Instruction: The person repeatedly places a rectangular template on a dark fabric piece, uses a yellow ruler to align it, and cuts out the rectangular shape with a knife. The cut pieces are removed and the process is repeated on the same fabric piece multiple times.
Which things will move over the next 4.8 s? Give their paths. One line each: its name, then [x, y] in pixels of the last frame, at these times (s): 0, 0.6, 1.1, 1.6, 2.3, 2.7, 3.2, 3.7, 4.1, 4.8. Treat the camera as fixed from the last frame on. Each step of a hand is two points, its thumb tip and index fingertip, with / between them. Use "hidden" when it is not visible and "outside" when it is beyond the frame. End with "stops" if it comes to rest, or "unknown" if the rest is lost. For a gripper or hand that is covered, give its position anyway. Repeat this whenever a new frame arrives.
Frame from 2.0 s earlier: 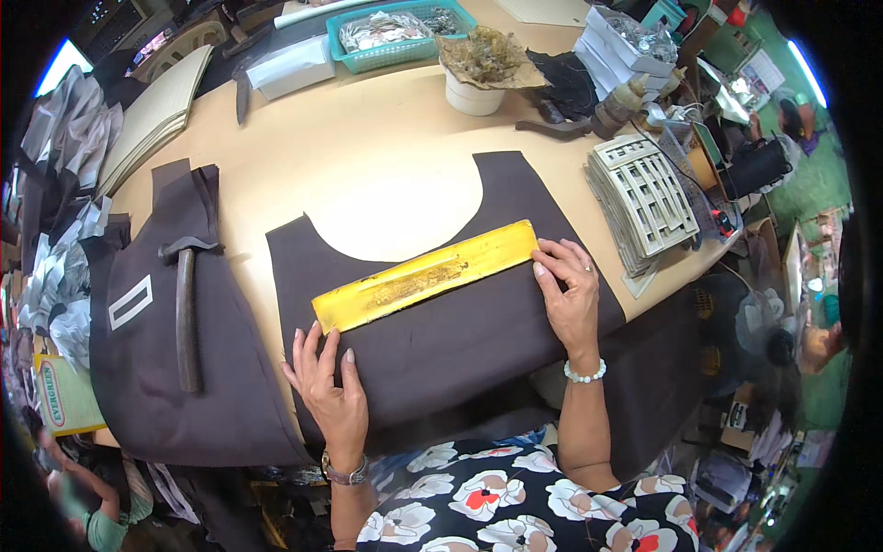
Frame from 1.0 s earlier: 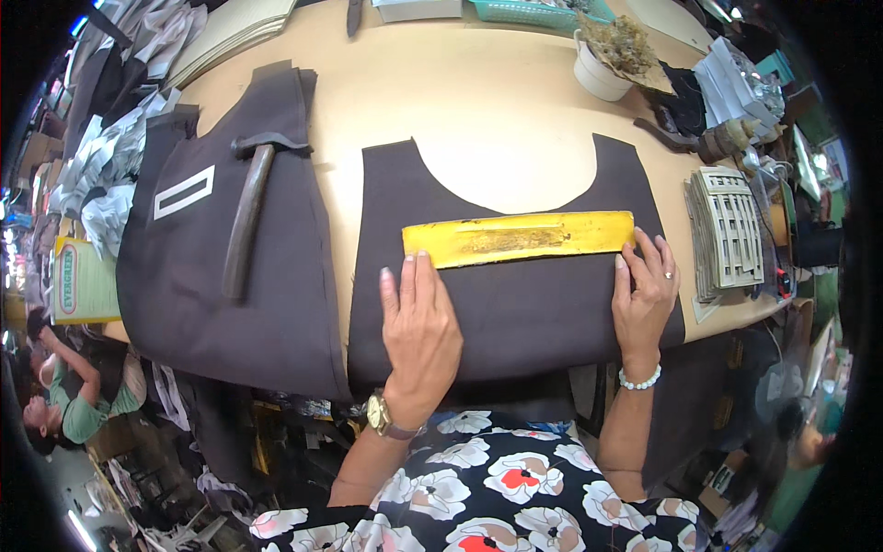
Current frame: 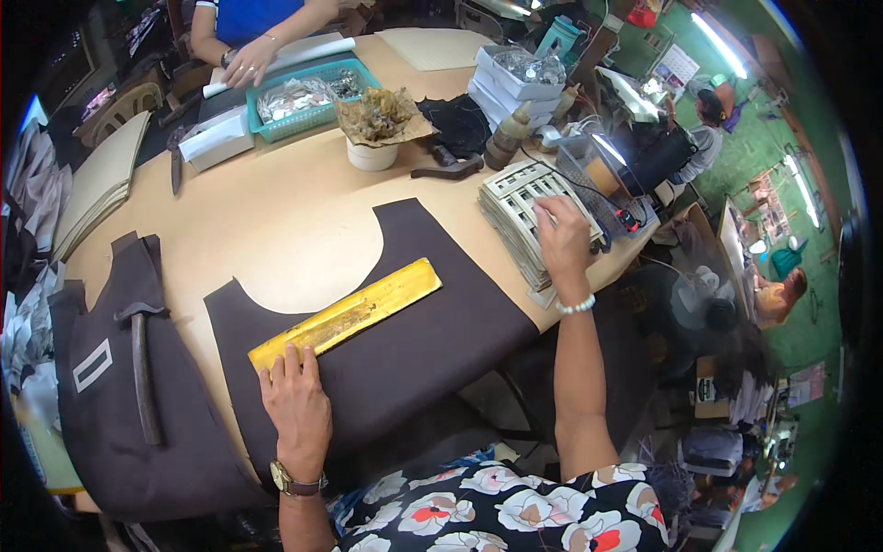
white rectangular frame template: hidden hidden [521, 176] [485, 207] [447, 193] [543, 148] [377, 349] [372, 350] [363, 354] [360, 355]
white rectangular frame template: hidden hidden hidden [488, 200] [498, 258] stops
right hand: [539, 208]/[539, 202] [495, 204]/[504, 198] [525, 194]/[526, 180] [519, 223]/[518, 213] [509, 209]/[504, 193] [556, 195]/[548, 178] [430, 314]/[422, 299] [419, 312]/[415, 300] [424, 319]/[421, 300] [422, 326]/[432, 296]

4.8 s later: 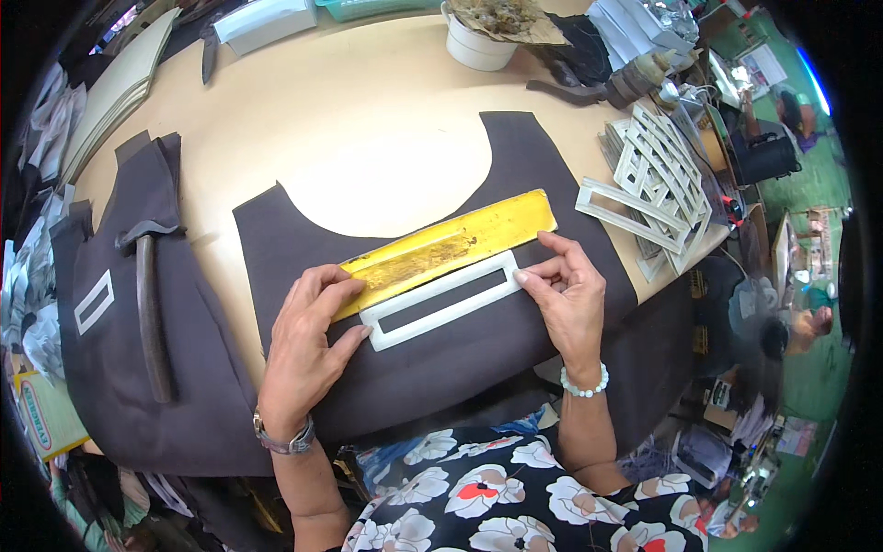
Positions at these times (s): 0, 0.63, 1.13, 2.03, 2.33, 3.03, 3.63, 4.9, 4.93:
white rectangular frame template: [631, 215] [631, 215] [625, 192] hidden hidden hidden hidden hidden hidden
left hand: [363, 331]/[356, 288] [366, 325]/[369, 300] [366, 325]/[368, 314] unknown
right hand: [521, 274]/[537, 238] [519, 286]/[509, 270] [605, 206]/[613, 166] [674, 147]/[676, 129] [616, 195]/[646, 156] [523, 256]/[550, 195] [450, 319]/[473, 250] [543, 246]/[554, 225] [549, 237]/[561, 215]

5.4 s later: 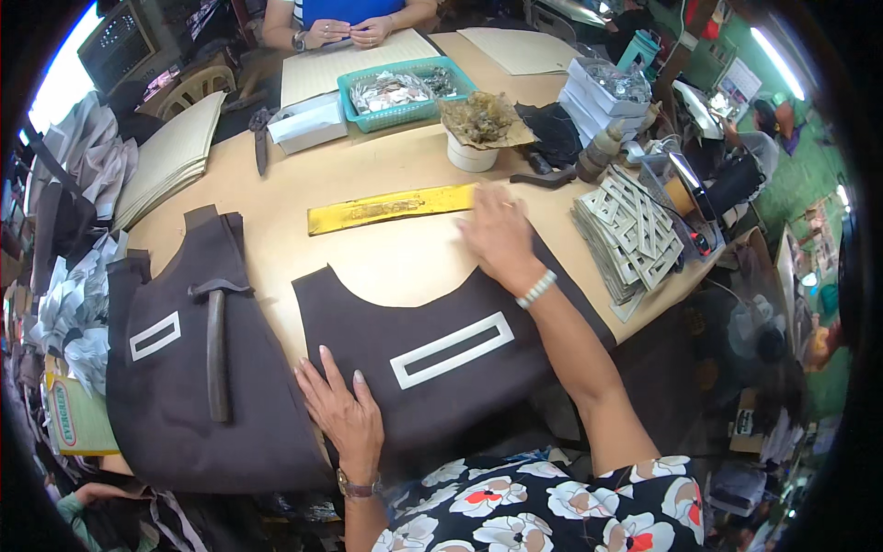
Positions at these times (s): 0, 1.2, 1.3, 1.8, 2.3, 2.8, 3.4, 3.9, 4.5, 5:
dark fabric panel: [453, 379] outside outside [137, 536] [201, 424] [200, 387] [200, 389] [218, 388] [209, 385] [209, 385]
hammer: [217, 345] [217, 345] [217, 345] [217, 345] hidden hidden hidden [282, 268] [289, 271] [309, 223]
right hand: [459, 224]/[476, 191] outside outside outside [259, 335]/[235, 299] [229, 284]/[236, 254] [228, 263]/[231, 231] [266, 281]/[264, 270] [247, 347]/[228, 337] [281, 242]/[265, 242]

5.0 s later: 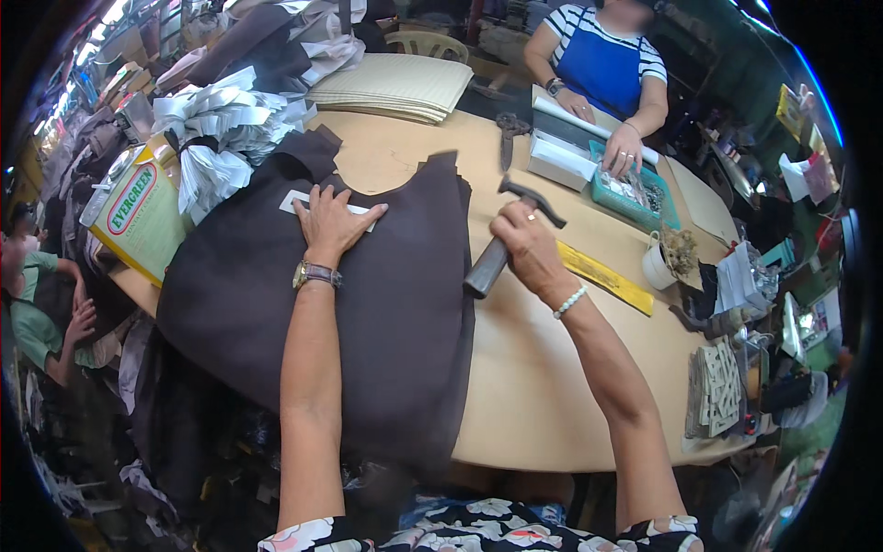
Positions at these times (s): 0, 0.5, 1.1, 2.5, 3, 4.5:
hammer: [508, 237] [403, 283] stops
left hand: [384, 212]/[345, 196] [378, 210]/[340, 193] [332, 195]/[313, 177] [335, 192]/[315, 178] [329, 191]/[311, 177] [394, 161]/[397, 126]
right hand: [506, 240]/[498, 231] [393, 289]/[387, 276] [623, 466]/[632, 460] [638, 490]/[642, 486] [634, 484]/[646, 485] [677, 472]/[663, 493]

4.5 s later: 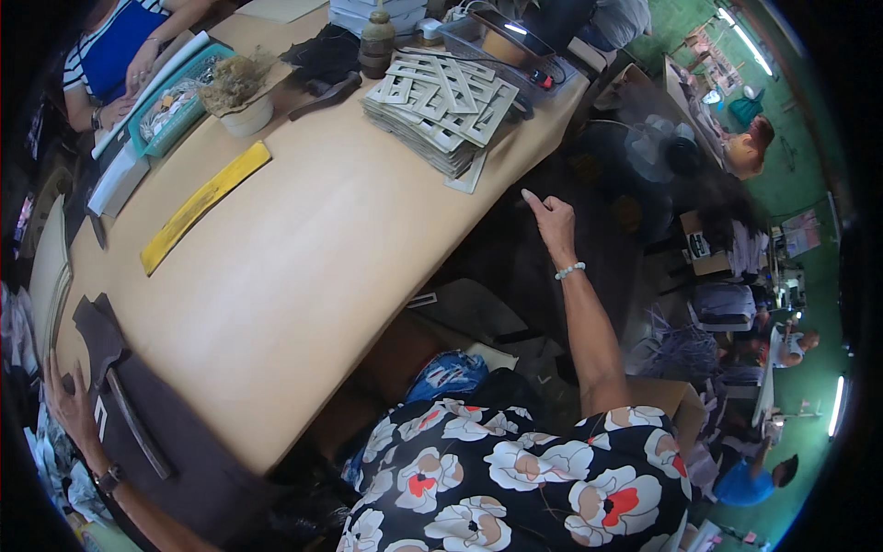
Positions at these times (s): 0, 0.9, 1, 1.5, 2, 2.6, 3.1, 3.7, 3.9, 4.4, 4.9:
yellow ruler: [203, 201] [203, 201] [203, 201] [203, 201] [203, 201] [203, 201] [205, 202] [198, 274] [265, 297] [277, 291] [267, 291]
dark fabric panel: [579, 262] [393, 207] [300, 222] [242, 305] [267, 314] [289, 315] [273, 331] stops
left hand: [70, 365]/[52, 350] [387, 359]/[331, 308] [283, 358]/[249, 331] [238, 413]/[194, 393] [274, 479]/[255, 435] [333, 350]/[272, 317] [351, 354]/[290, 323] [334, 358]/[289, 332] [326, 364]/[288, 348] [244, 375]/[218, 363] [244, 390]/[217, 374]
right hand: [527, 191]/[543, 217] [199, 213]/[205, 231] [145, 279]/[153, 291] [305, 236]/[301, 190] [370, 251]/[370, 198] [359, 245]/[364, 189] [217, 197]/[217, 174] [197, 247]/[207, 225] [280, 245]/[278, 220] [380, 202]/[376, 181] [381, 204]/[366, 187]

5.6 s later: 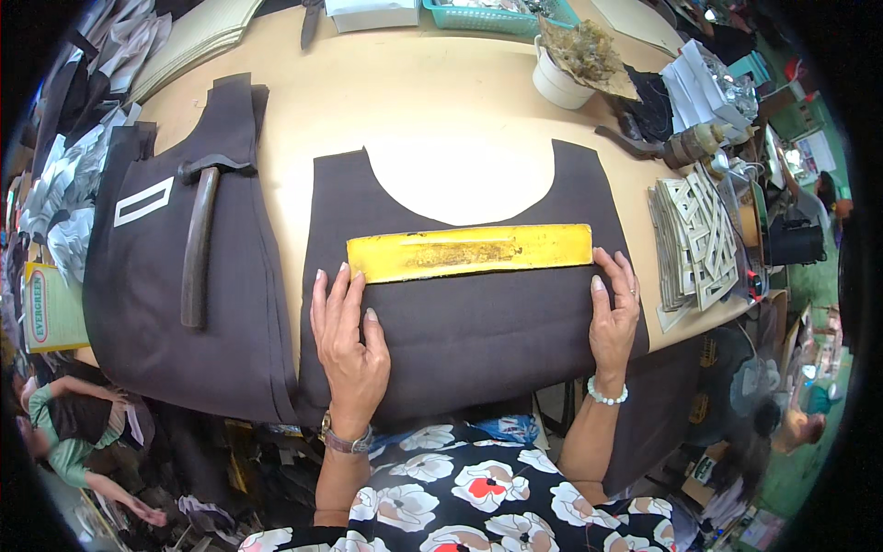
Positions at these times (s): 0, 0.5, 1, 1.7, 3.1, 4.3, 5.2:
right hand: [596, 281]/[596, 255] [593, 281]/[594, 254] [583, 284]/[582, 261] [580, 283]/[583, 255] [580, 282]/[586, 257] [578, 283]/[586, 257] [561, 266]/[572, 243]

